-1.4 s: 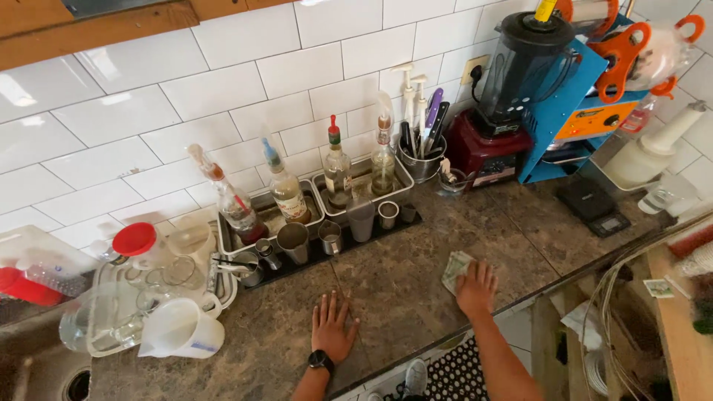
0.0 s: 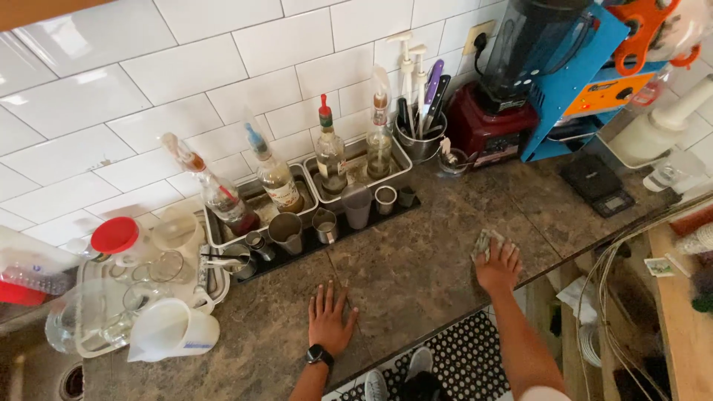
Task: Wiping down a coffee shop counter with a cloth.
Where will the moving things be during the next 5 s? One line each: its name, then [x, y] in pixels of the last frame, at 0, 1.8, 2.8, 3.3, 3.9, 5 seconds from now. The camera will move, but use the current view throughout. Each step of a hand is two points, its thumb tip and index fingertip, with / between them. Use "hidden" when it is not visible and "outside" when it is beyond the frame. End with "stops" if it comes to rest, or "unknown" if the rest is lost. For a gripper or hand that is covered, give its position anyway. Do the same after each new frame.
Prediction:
folded pale green checked cloth: [490, 250] [450, 261] [508, 259] [429, 273] [456, 238] [508, 208]
left hand: [357, 309]/[344, 286] [359, 282]/[336, 264] stops
right hand: [478, 253]/[494, 240] [452, 274]/[444, 247] [499, 274]/[507, 248] [430, 285]/[423, 261] [447, 247]/[453, 232] [490, 212]/[511, 201]

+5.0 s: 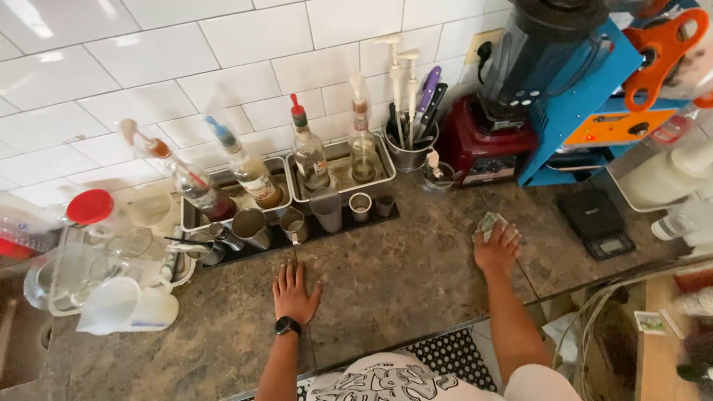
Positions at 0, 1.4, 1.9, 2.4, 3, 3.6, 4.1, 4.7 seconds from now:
folded pale green checked cloth: [494, 231] [510, 263] [480, 289] [416, 287] [414, 268] [369, 304] [299, 292] [315, 271]
left hand: [320, 281]/[302, 262] [320, 286]/[299, 265] [319, 286]/[300, 265] [317, 284]/[298, 264] [309, 282]/[291, 263] [315, 341]/[316, 325] [309, 313]/[301, 290] [333, 294]/[328, 265]
right hand: [473, 233]/[498, 224] [490, 274]/[499, 258] [471, 304]/[480, 278] [413, 300]/[417, 277] [397, 278]/[414, 262] [359, 320]/[366, 292] [319, 289]/[325, 265] [410, 310]/[427, 292]

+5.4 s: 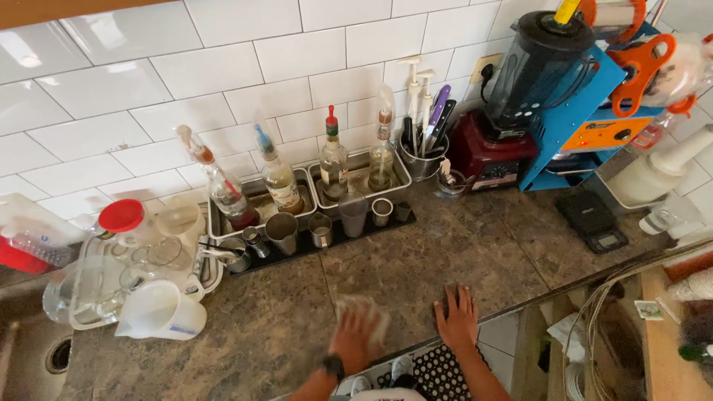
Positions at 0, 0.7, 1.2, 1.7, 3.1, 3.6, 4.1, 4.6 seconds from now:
folded pale green checked cloth: [362, 317] [360, 328] [343, 284] [326, 296] [332, 299] [386, 320] [346, 282] [371, 301]
left hand: [377, 331]/[368, 302] [373, 351]/[373, 319] [362, 300]/[356, 276] [349, 310]/[341, 285] [354, 325]/[348, 288] [400, 345]/[401, 315] [370, 298]/[358, 272] [340, 301]/[326, 281]
right hand: [436, 303]/[449, 285] [433, 302]/[445, 284] [433, 304]/[447, 287] [432, 302]/[448, 287] [433, 301]/[447, 285] [436, 303]/[448, 286] [434, 302]/[448, 287] [357, 312]/[359, 285]

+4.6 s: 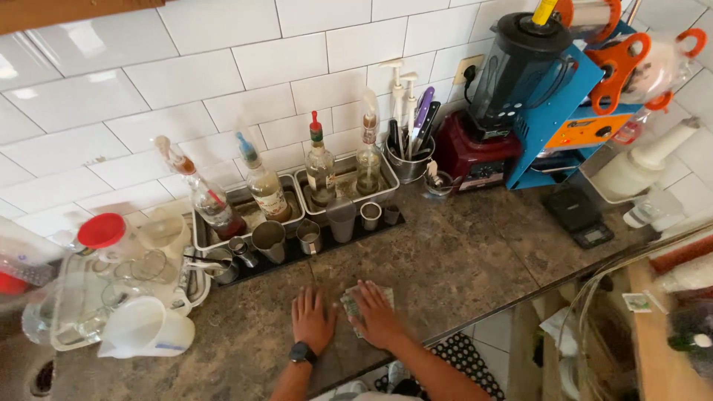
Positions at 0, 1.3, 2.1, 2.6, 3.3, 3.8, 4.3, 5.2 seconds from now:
folded pale green checked cloth: [367, 305] [438, 271] [462, 296] [423, 280] [479, 255] [470, 272] [404, 282] [392, 315]
right hand: [353, 317]/[355, 289] [417, 273]/[420, 253] [448, 301]/[437, 285] [411, 285]/[402, 270] [458, 253]/[466, 243] [455, 287]/[450, 268] [392, 290]/[387, 286] [388, 335]/[373, 308]

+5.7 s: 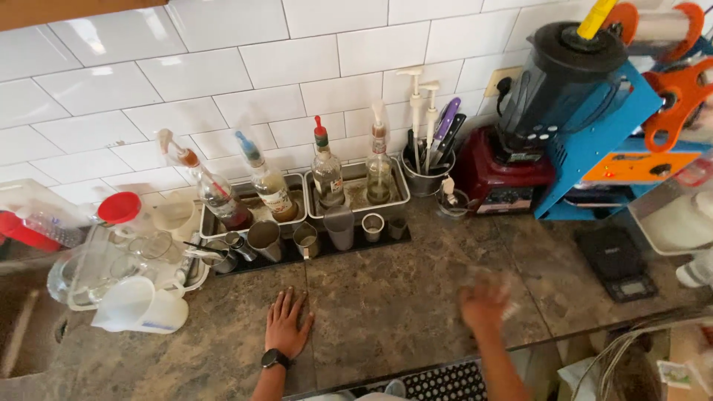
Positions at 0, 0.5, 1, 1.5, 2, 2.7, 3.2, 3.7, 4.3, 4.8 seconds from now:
folded pale green checked cloth: [488, 294] [519, 309] [406, 332] [405, 299] [457, 327] [318, 319] [311, 303] [331, 327] [327, 300] [315, 298]
left hand: [313, 314]/[303, 291] [312, 318]/[302, 295] [311, 320]/[301, 296] [309, 323]/[299, 300] [307, 325]/[297, 302] [313, 334]/[308, 310] [330, 318]/[317, 291] [348, 345]/[343, 315] [345, 314]/[335, 286] [334, 314]/[325, 286]
right hand: [464, 290]/[480, 273] [499, 310]/[508, 297] [394, 343]/[390, 321] [386, 302]/[396, 279] [434, 324]/[444, 303] [318, 301]/[319, 291] [438, 320]/[450, 300] stops

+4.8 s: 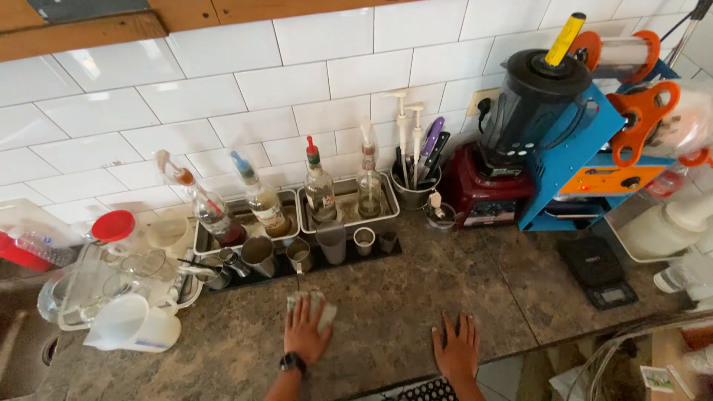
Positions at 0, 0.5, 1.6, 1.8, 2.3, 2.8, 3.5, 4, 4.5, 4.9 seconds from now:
folded pale green checked cloth: [311, 310] [323, 341] [305, 313] [351, 322] [313, 308] [298, 315] [328, 295] [332, 323] [363, 340] [335, 295]
left hand: [330, 325]/[321, 298] [340, 360]/[335, 330] [327, 326]/[315, 301] [370, 345]/[358, 310] [334, 322]/[325, 299] [320, 327]/[311, 301] [349, 310]/[342, 286] [346, 342]/[347, 316] [374, 359]/[378, 330] [357, 311]/[348, 286]

